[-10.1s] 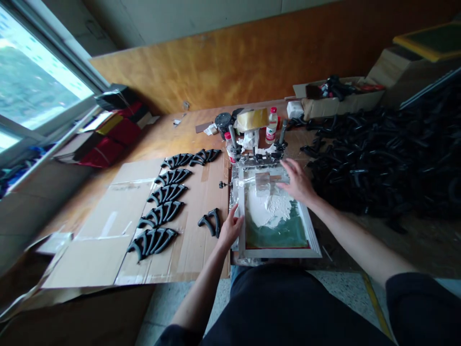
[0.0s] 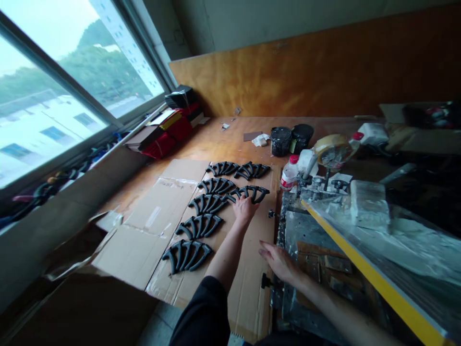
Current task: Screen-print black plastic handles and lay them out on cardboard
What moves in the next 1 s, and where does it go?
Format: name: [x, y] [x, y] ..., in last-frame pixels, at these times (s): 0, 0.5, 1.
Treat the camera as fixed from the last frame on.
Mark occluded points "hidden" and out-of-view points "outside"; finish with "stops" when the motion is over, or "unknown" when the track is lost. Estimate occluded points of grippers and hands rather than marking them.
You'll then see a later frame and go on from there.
black plastic handle: [262, 193] [271, 188] hidden
black plastic handle: [254, 193] [265, 186] hidden
black plastic handle: [246, 192] [259, 186] hidden
black plastic handle: [238, 194] [251, 187] hidden
black plastic handle: [230, 199] [244, 191] hidden

